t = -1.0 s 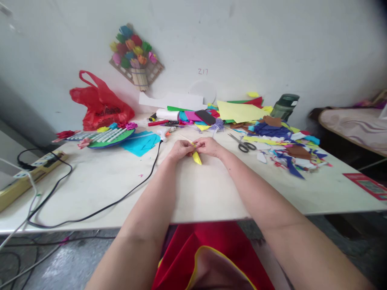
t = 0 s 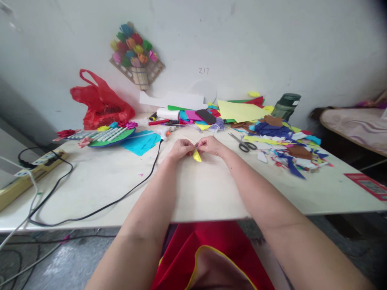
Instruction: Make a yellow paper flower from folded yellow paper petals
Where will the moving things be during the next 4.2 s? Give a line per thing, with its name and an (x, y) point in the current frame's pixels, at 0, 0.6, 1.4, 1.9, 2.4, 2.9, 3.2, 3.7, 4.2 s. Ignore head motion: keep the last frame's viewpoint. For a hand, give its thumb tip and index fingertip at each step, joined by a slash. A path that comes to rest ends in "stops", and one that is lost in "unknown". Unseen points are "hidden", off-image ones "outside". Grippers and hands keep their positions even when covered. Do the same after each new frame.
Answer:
folded yellow paper petals: (197, 155) (195, 152) (195, 155) (197, 152) (193, 148) (192, 150) (195, 145) (191, 142) (199, 149)
left hand: (194, 149)/(193, 150) (194, 147)/(188, 147) (196, 148)/(194, 150) (197, 147)/(194, 148) (200, 141)/(194, 142) (197, 139)/(193, 141) (193, 137)/(190, 137) (192, 143)/(191, 135) (189, 143)/(188, 137)
right hand: (199, 150)/(199, 150) (203, 149)/(203, 150) (199, 146)/(198, 146) (199, 144)/(197, 143) (194, 145)/(197, 147) (193, 144)/(196, 146) (193, 140)/(196, 141) (193, 137)/(197, 139) (191, 143)/(197, 143)

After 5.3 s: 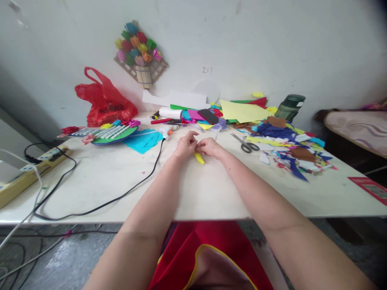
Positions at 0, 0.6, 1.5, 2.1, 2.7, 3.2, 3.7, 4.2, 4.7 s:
folded yellow paper petals: (198, 156) (197, 156) (198, 153) (199, 151) (197, 151) (196, 148) (199, 149) (199, 146) (198, 145)
left hand: (194, 144)/(198, 137) (193, 137)/(194, 135) (193, 146)/(194, 146) (193, 146)/(195, 148) (194, 144)/(196, 140) (196, 144)/(195, 139) (198, 146)/(195, 140) stops
right hand: (194, 150)/(196, 151) (192, 148)/(196, 149) (195, 143)/(199, 145) (198, 145)/(203, 143) (197, 144)/(201, 142) (195, 143)/(201, 142) (200, 142)/(199, 143) stops

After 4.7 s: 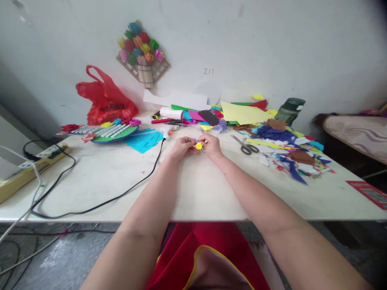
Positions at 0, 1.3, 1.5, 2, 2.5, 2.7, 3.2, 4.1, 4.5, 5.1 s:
folded yellow paper petals: (198, 146) (201, 137) (204, 135) (206, 144) (206, 142) (206, 139) (198, 141) (193, 138) (192, 133) (195, 136)
thin wire: hidden (192, 146) (198, 148) (199, 138) (199, 138) (197, 142) (202, 142) (209, 141) (210, 146) (212, 147)
left hand: (197, 143)/(195, 143) (193, 141)/(192, 142) (193, 139)/(194, 140) (194, 136)/(193, 138) (196, 138)/(194, 139) (187, 131)/(189, 135) (202, 139)/(202, 142) (194, 144)/(191, 146) (188, 133)/(188, 141) (193, 137)/(189, 145)
right hand: (200, 142)/(199, 143) (203, 135)/(206, 135) (205, 133)/(208, 131) (203, 132)/(206, 130) (205, 132)/(207, 128) (207, 129)/(210, 128) (201, 132)/(203, 131) (229, 121)/(226, 125) (244, 138)/(243, 136) (235, 141)/(241, 139)

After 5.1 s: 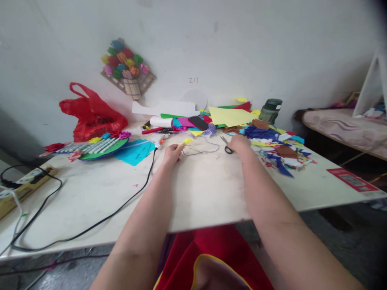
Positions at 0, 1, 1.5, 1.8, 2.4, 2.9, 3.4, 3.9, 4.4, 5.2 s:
folded yellow paper petals: (186, 143) (186, 145) (190, 150) (188, 144) (184, 141) (186, 139) (186, 140) (185, 140) stops
black-handled scissors: (227, 146) (208, 135) (194, 143) (199, 141) (194, 140) (195, 140) (194, 142) stops
thin wire: (204, 151) (202, 152) (196, 152) (193, 152) (194, 155) (194, 152) (193, 153) (193, 154) (192, 154) (189, 154)
left hand: (185, 144)/(182, 152) (187, 150)/(185, 152) (191, 155)/(190, 155) (181, 144)/(178, 136) (192, 146)/(189, 148) (188, 144)/(188, 149) (186, 143)/(185, 147) (183, 139)/(190, 149) (186, 142)/(187, 149) (181, 141)/(180, 146)
right hand: (226, 144)/(231, 141) (203, 138)/(206, 136) (197, 150)/(193, 142) (197, 144)/(196, 135) (195, 143)/(193, 136) (198, 142)/(197, 135) (196, 144)/(196, 138) (196, 143)/(194, 137) (196, 143)/(194, 137) (192, 147)/(192, 140)

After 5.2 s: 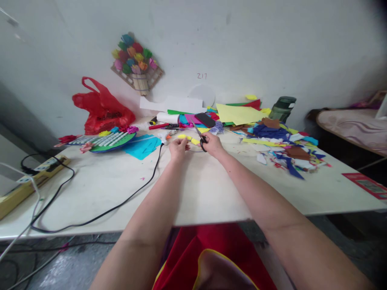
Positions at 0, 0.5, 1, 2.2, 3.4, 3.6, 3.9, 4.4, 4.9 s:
black-handled scissors: (201, 138) (200, 139) (204, 137) (204, 148) (201, 145) stops
right hand: (198, 144)/(199, 137) (198, 144)/(197, 138) (198, 139)/(198, 138) (201, 148)/(201, 154) (199, 143)/(199, 151) stops

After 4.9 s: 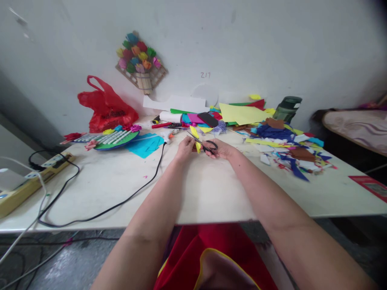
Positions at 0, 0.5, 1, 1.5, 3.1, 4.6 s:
right hand: (201, 142)/(203, 149) (200, 142)/(203, 149) (200, 142)/(204, 149) (199, 144)/(204, 150) (195, 151)/(200, 147) (197, 148)/(199, 144)

